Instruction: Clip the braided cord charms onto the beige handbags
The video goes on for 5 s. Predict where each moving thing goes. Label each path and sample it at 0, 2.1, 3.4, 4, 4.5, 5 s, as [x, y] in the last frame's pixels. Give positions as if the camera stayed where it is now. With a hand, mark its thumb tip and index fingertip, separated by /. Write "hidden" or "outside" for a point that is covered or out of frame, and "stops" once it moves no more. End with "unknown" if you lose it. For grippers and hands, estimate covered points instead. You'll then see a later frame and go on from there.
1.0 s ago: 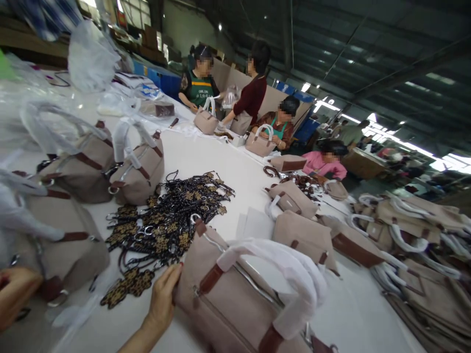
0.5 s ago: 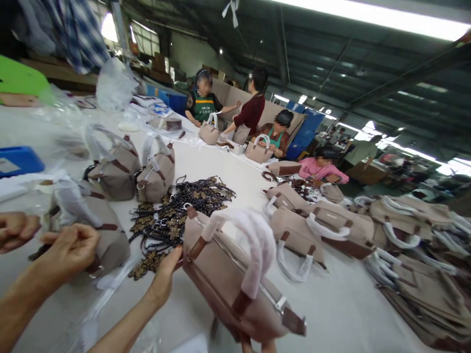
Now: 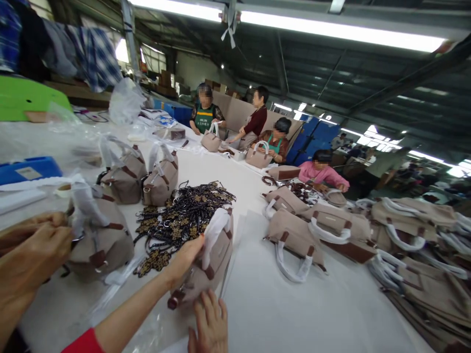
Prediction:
beige handbag with wrapped handles: [208, 260] [217, 263] stops
braided cord charm with leopard pendant: hidden [235, 292] outside outside outside outside
left hand: [210, 241]/[212, 247] [225, 287]/[227, 306] outside outside/[238, 350] outside outside
right hand: [191, 328]/[193, 306] [240, 300]/[232, 288] outside/[251, 352] outside outside outside

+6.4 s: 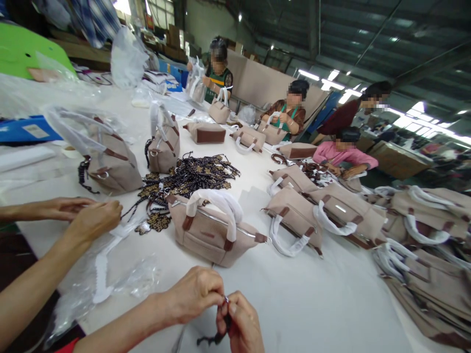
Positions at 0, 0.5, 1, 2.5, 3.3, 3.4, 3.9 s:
braided cord charm with leopard pendant: [224, 319] [240, 257] [244, 256] [222, 254] [224, 260] stops
left hand: [218, 301]/[219, 309] [230, 241]/[231, 235] [240, 225]/[235, 232] [223, 233]/[224, 229] [220, 256]/[212, 253] [218, 256]/[213, 252] [226, 248]/[223, 255]
right hand: [233, 303]/[224, 315] [239, 253]/[233, 258] [239, 248]/[234, 252] [227, 254]/[227, 248] [229, 257]/[227, 255] [228, 256]/[227, 254] [231, 256]/[235, 250]

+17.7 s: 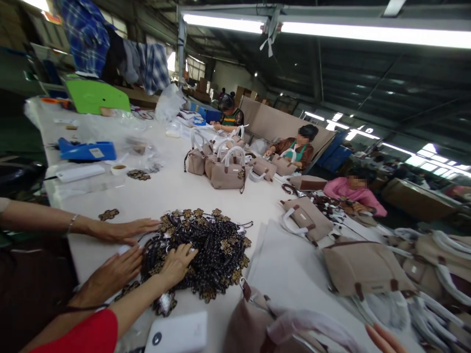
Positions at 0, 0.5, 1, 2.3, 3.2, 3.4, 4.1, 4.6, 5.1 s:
beige handbag with wrapped handles: [276, 329] outside outside stops
braided cord charm with leopard pendant: hidden [191, 267] outside outside outside outside outside outside outside
left hand: [182, 268]/[198, 253] [193, 253]/[198, 259] unknown

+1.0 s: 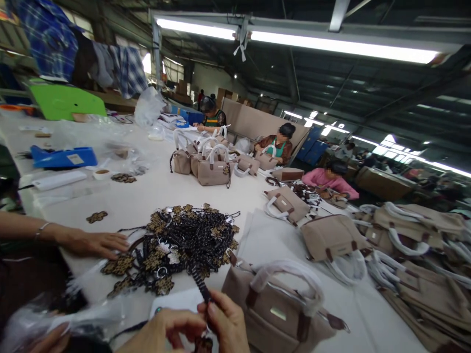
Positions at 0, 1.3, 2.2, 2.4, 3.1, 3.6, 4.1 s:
braided cord charm with leopard pendant: [206, 309] [223, 333] outside outside outside outside outside

